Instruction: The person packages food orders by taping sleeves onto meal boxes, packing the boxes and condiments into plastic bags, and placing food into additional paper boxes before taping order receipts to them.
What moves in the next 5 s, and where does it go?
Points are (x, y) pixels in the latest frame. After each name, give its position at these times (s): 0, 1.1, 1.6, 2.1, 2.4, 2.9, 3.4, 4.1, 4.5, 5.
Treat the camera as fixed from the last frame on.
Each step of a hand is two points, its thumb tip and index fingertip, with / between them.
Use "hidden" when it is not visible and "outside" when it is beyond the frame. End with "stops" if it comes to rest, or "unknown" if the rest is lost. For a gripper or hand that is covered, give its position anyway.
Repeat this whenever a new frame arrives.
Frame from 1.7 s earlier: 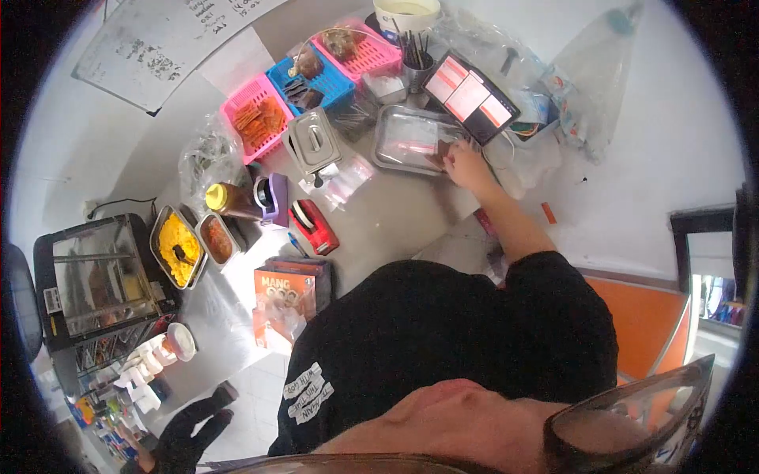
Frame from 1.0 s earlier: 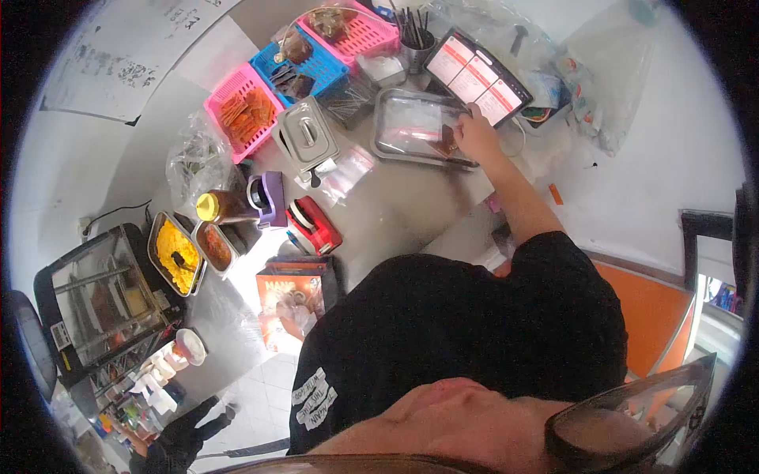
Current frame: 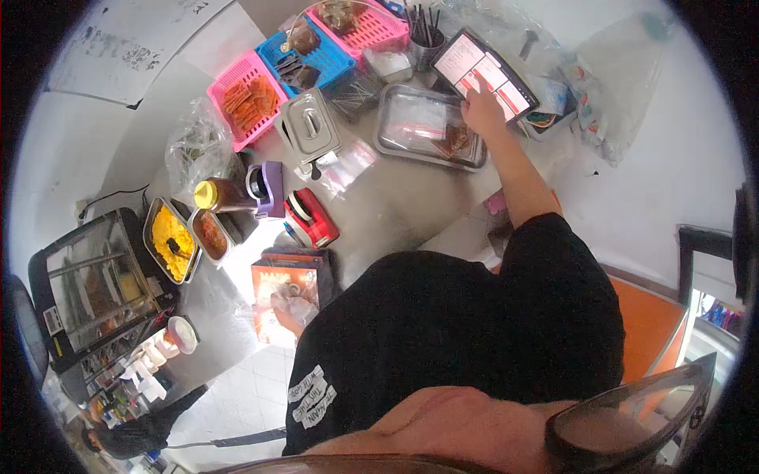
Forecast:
clear plastic bag of orange meal boxes: (289, 295) (291, 294) (287, 295) (279, 303) (278, 306) (282, 298) (284, 299) (286, 298) (281, 307) (274, 290)
small clear cutlery packet: hidden hidden (353, 71) (272, 301) (272, 311) hidden hidden hidden hidden hidden
left hand: (279, 295)/(285, 291) (292, 292)/(287, 295) (301, 306)/(287, 294) (275, 321)/(283, 318) (282, 331)/(285, 318) (276, 325)/(281, 313) (281, 308)/(278, 302) (284, 317)/(283, 312) (284, 325)/(282, 329) (293, 333)/(282, 323)
right hand: (466, 103)/(473, 97) (348, 88)/(349, 87) (345, 82)/(350, 83) (268, 295)/(270, 296) (268, 307)/(272, 308) (294, 306)/(294, 300) (285, 319)/(287, 315) (288, 312)/(290, 306) (298, 347)/(296, 342) (511, 412)/(512, 405)

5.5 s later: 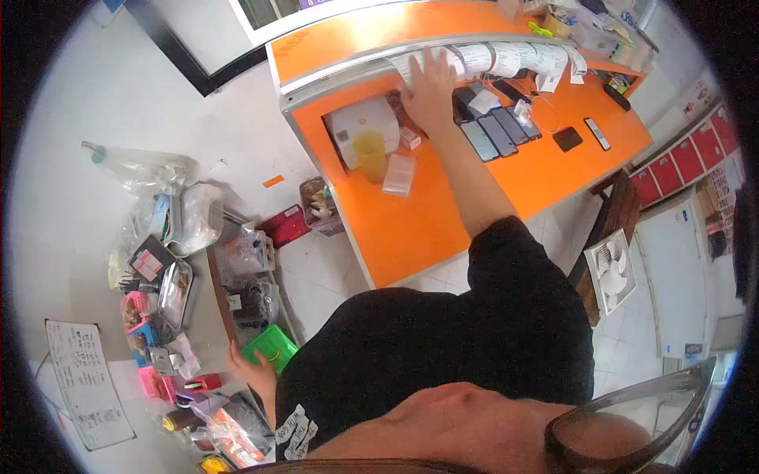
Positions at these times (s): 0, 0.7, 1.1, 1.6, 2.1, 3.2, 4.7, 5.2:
clear plastic bag of orange meal boxes: (237, 434) (237, 434) (237, 434) (237, 434) (237, 434) (237, 434) (238, 435) (221, 417)
white order receipt with QR code: (415, 65) (228, 412) (239, 469) (242, 467) (229, 469) (244, 451) (243, 446) (218, 426)
left hand: (254, 354)/(233, 342) (221, 420)/(225, 413) (234, 468)/(228, 469) (241, 467)/(239, 467) (232, 470)/(228, 469) (258, 446)/(263, 443) (228, 457)/(231, 458) outside/(263, 471)
right hand: (406, 83)/(411, 63) (244, 399)/(237, 394) (201, 382)/(205, 378) (213, 372)/(215, 370) (215, 380)/(214, 378) (231, 459)/(229, 459) (232, 427)/(225, 419) (192, 405)/(194, 404)

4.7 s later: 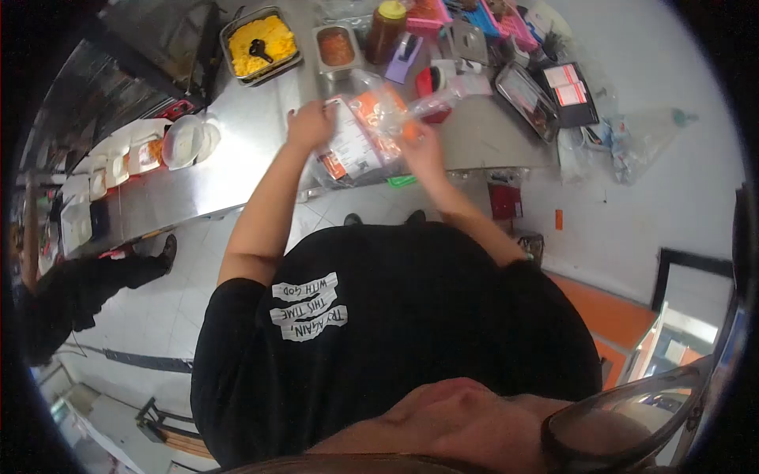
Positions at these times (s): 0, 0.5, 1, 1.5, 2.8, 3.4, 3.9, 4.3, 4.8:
clear plastic bag of orange meal boxes: (365, 133) (470, 197) (654, 390) (622, 428) hidden hidden hidden hidden hidden
white order receipt with QR code: (350, 140) (477, 203) (664, 401) hidden hidden hidden hidden hidden hidden
white order receipt: hidden hidden hidden hidden hidden (83, 229) (84, 235) (83, 247) (103, 216)
open red and white paper box with fried chicken: (146, 153) (146, 153) (146, 153) (146, 153) (146, 153) (149, 156) (144, 158) (144, 160) (175, 141)
small lidded sauce cup: hidden hidden hidden hidden hidden (109, 176) (109, 176) (117, 174) (128, 156)
left hand: (331, 104)/(321, 100) (280, 158)/(288, 149) (480, 227)/(479, 226) (426, 231)/(430, 235) (141, 149)/(142, 143) (83, 240)/(77, 228) (83, 253)/(77, 235) (82, 266)/(77, 245) (91, 223)/(98, 209)
right hand: (392, 141)/(405, 133) (518, 178)/(510, 171) (662, 435)/(663, 430) (645, 427)/(644, 427) (180, 194)/(186, 196) (160, 164)/(167, 166) (151, 163)/(165, 167) (156, 158)/(164, 162) (200, 141)/(203, 148)

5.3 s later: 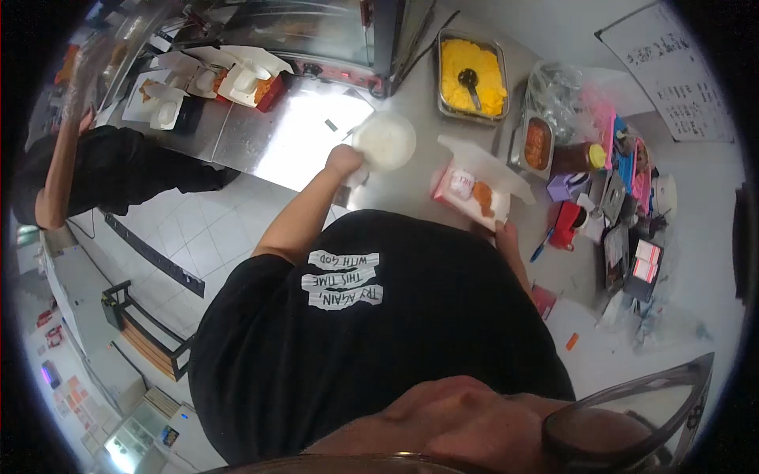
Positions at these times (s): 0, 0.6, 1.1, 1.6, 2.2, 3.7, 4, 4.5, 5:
white order receipt: (355, 175) (310, 156) (213, 109) (273, 97) (313, 100) (166, 187) (204, 150) (246, 147) (397, 69)
open red and white paper box with fried chicken: (473, 194) (437, 156) (431, 151) (441, 161) (443, 168) stops
round clear plastic tub: (385, 141) (347, 115) stops
small lidded sauce cup: (460, 184) (419, 145) (410, 139) (424, 151) (424, 157) (244, 96) stops
white wrapped rice portion: (243, 82) (243, 82) (243, 82) (243, 82) (243, 82) hidden (229, 79) (411, 175) (429, 169)
left hand: (361, 155)/(350, 162) (302, 114)/(309, 133) (171, 105)/(213, 88) (228, 74)/(272, 72) (263, 78)/(311, 79) (149, 189)/(160, 177) (194, 147)/(204, 143) (239, 146)/(249, 134) (390, 76)/(398, 72)
right hand: (496, 222)/(490, 220) (471, 175)/(466, 184) (452, 171)/(465, 174) (463, 188)/(467, 190) (424, 169)/(420, 143) (235, 82)/(219, 79) (227, 92)/(218, 70) (399, 167)/(403, 149) (455, 117)/(456, 108)

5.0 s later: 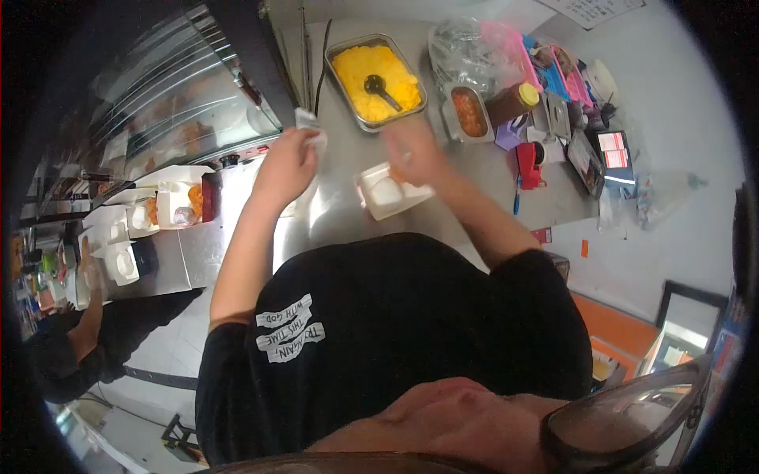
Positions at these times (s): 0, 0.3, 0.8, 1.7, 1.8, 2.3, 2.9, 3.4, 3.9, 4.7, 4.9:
white order receipt: (311, 133) (339, 139) (368, 147) (352, 237) (350, 249) (339, 248) (379, 166) (466, 120) (463, 183) (457, 276) (516, 230)
open red and white paper box with fried chicken: (394, 188) (394, 188) (394, 188) (394, 188) (394, 188) (394, 188) (394, 188) (394, 188) (416, 184) (448, 179) (462, 183)
black serving spoon: (379, 89) (372, 86) (375, 78) (451, 137) (451, 165) (430, 172) (377, 82) stops
scoop of scrambled egg: hidden hidden hidden (436, 131) (437, 159) (458, 190) stops
left hand: (308, 145)/(313, 135) (353, 131)/(347, 136) (363, 123)/(368, 131) (349, 227)/(333, 236) (375, 218)/(349, 234) (336, 236)/(338, 229) (357, 195)/(357, 146) (445, 155)/(443, 99) (433, 229)/(435, 159) (422, 311)/(438, 249) (488, 261)/(504, 202)
right hand: (388, 145)/(383, 136) (383, 95)/(386, 93) (377, 90)/(379, 90) (466, 135)/(462, 141) (462, 166)/(459, 172) (441, 201)/(440, 194) (467, 56)/(468, 54) (471, 61)/(471, 59) (492, 44)/(494, 41) (463, 184)/(467, 185) (491, 189)/(489, 190)

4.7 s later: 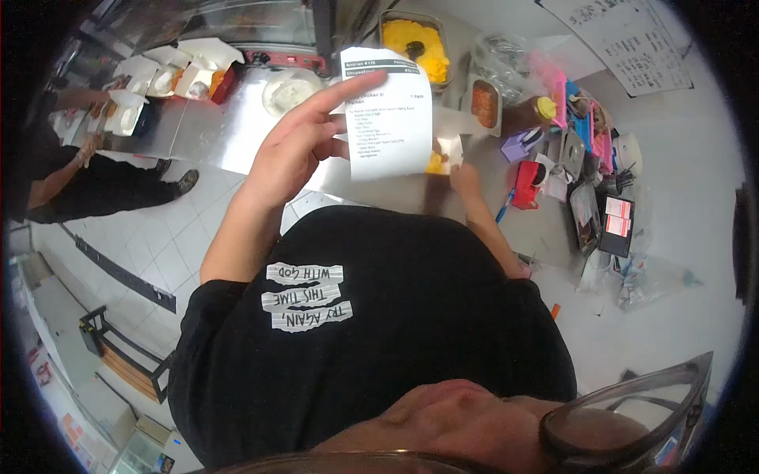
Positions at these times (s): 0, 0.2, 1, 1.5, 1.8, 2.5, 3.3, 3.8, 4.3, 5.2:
white order receipt: (388, 115) (462, 113) (481, 198) (407, 269) (427, 238) (470, 215) (489, 208) stops
small packet of dark red sauce: hidden hidden hidden hidden (603, 120) (462, 159) stops
blue pen: (504, 206) (504, 206) (504, 206) (504, 206) (504, 206) (496, 200) (498, 223) (496, 227) (496, 236) (492, 218)
left hand: (335, 128)/(377, 80) (427, 117)/(463, 82) (490, 177)/(473, 183) (406, 246)/(391, 261) (427, 238)/(422, 224) (466, 222)/(473, 205) (483, 221)/(492, 198) stops
right hand: (454, 164)/(459, 171) (480, 180)/(479, 184) (610, 147)/(608, 146) (593, 124)/(597, 123) (603, 126)/(603, 128) (498, 198)/(509, 185) (489, 212)/(492, 210) (490, 215)/(494, 215) (490, 224)/(495, 221) (493, 224)/(501, 210)

